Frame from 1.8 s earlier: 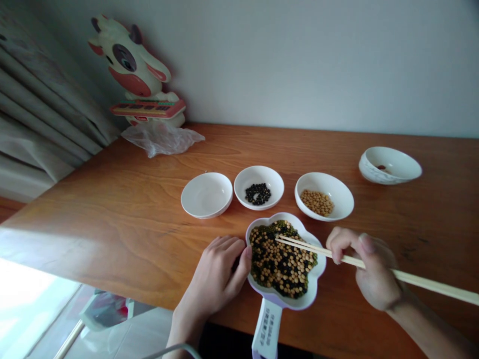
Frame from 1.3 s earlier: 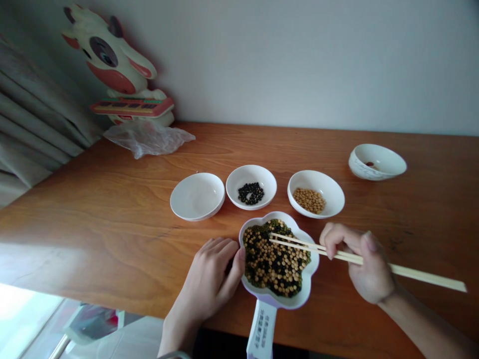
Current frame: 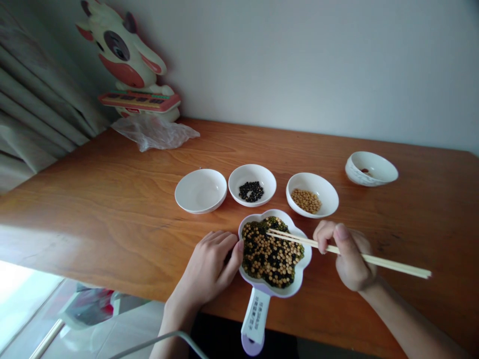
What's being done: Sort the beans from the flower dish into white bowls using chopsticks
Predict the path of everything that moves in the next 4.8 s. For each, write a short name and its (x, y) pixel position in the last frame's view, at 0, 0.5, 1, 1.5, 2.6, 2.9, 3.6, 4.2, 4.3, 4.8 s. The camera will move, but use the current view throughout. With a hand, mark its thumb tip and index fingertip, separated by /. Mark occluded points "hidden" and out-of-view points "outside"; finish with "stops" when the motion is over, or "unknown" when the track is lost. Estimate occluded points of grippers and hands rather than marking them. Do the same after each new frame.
pair of wooden chopsticks: (349, 253) (387, 260) (402, 254) (376, 232) (331, 224) (344, 223) (343, 239) (341, 236) (341, 235) (346, 211)
right hand: (340, 231)/(325, 255) (389, 236)/(350, 255) (415, 234)/(363, 235) (388, 205)/(358, 235) (338, 220)/(331, 226) (343, 212)/(328, 225) (355, 223)/(339, 238) unknown

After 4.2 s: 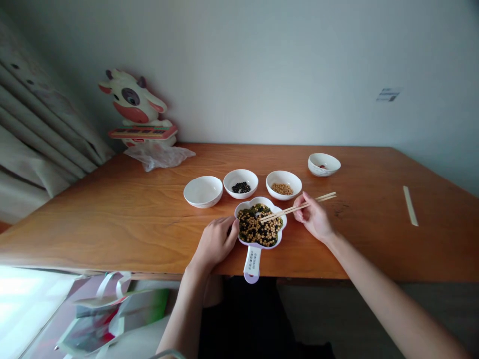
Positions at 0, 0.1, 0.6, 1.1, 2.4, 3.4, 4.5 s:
pair of wooden chopsticks: (301, 203) (301, 203) (297, 184) (325, 193) (324, 208) stops

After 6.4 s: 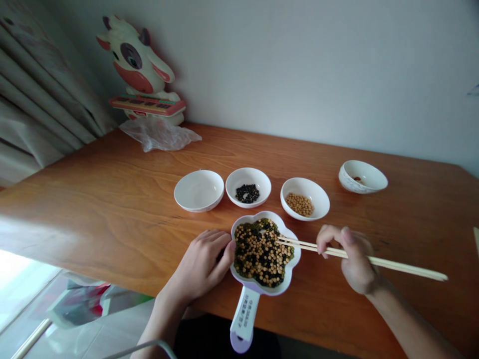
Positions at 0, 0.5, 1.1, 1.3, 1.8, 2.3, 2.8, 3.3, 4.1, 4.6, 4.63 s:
pair of wooden chopsticks: (362, 258) (366, 260) (370, 260) (368, 260) (409, 256) (384, 246) (339, 247) (333, 251) (329, 252) (325, 259) (325, 259)
right hand: (344, 232)/(323, 257) (358, 238)/(324, 259) (353, 233)/(324, 257) (359, 234)/(325, 259) (468, 247)/(373, 245) (427, 227)/(360, 230) (336, 217)/(307, 245) (331, 225)/(299, 251) (326, 226)/(297, 256) (312, 235)/(292, 259) (312, 235)/(291, 259)

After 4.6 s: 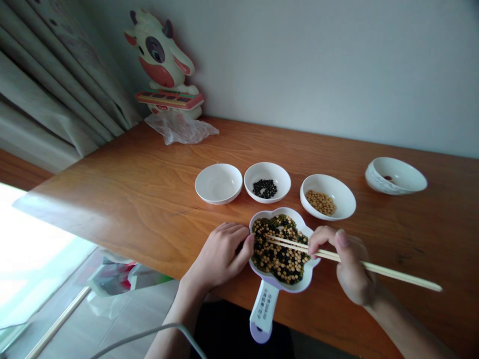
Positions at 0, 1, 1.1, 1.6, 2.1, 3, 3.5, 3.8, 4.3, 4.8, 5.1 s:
pair of wooden chopsticks: (354, 263) (352, 262) (352, 262) (370, 269) (400, 270) (353, 265) (357, 266) (353, 265) (355, 267) (361, 269) (360, 264)
right hand: (339, 236)/(313, 259) (336, 237)/(313, 258) (337, 237)/(314, 258) (359, 237)/(325, 261) (401, 237)/(345, 261) (340, 241)/(315, 260) (345, 239)/(318, 261) (340, 237)/(313, 258) (341, 242)/(314, 261) (344, 243)/(315, 262) (349, 235)/(317, 257)

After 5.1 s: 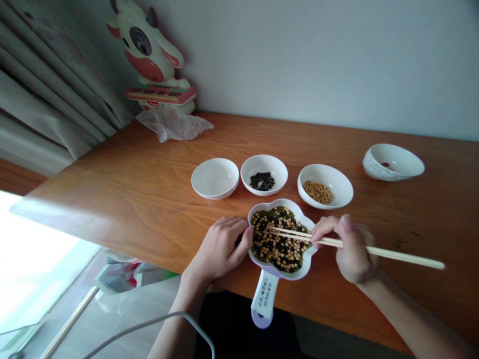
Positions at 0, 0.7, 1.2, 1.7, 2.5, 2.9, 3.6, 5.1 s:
pair of wooden chopsticks: (357, 248) (404, 246) (420, 239) (371, 242) (354, 255) stops
right hand: (346, 221)/(315, 244) (468, 244)/(367, 240) (477, 236)/(376, 216) (353, 217)/(331, 236) (344, 234)/(313, 252) (336, 235)/(311, 252) (347, 233)/(311, 253) (350, 235)/(312, 254)

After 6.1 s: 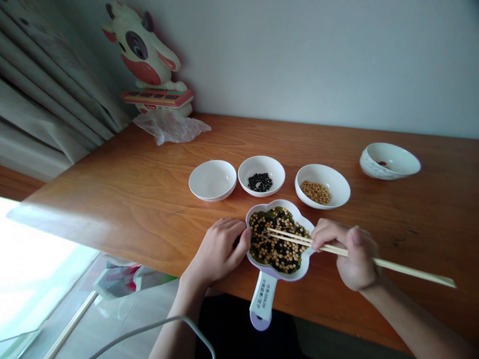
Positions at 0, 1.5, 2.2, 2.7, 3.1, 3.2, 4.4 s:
pair of wooden chopsticks: (362, 257) (374, 256) (364, 256) (363, 254) (367, 248) (369, 248) (350, 242)
right hand: (354, 233)/(316, 254) (379, 232)/(330, 260) (357, 228)/(325, 263) (351, 228)/(324, 263) (364, 217)/(331, 261) (367, 218)/(331, 259) (362, 213)/(323, 254)

